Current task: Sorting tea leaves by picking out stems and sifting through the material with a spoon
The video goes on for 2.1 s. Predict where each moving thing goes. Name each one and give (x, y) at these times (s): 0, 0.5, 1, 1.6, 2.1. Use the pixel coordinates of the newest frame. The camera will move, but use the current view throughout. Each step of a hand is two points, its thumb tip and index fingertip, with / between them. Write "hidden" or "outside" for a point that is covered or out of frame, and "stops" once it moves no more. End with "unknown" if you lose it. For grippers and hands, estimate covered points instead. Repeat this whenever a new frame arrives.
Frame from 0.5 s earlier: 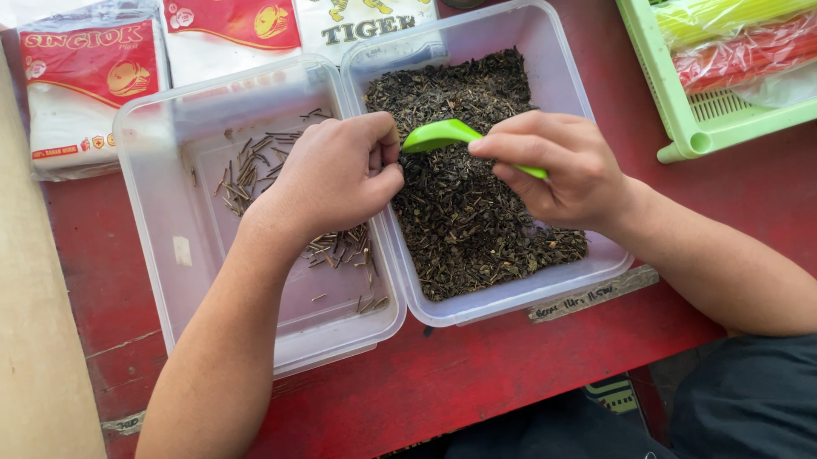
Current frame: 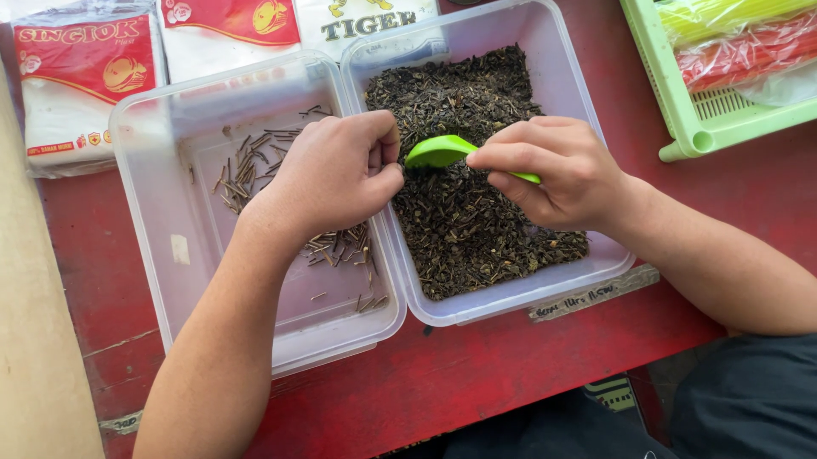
left hand: (384, 173)/(383, 168) (393, 172)/(385, 167) (413, 185)/(385, 171) (418, 181)/(388, 170) (423, 189)/(389, 171)
right hand: (492, 175)/(475, 160) (497, 163)/(480, 149) (499, 170)/(485, 157) (501, 158)/(487, 148) (504, 141)/(489, 136)

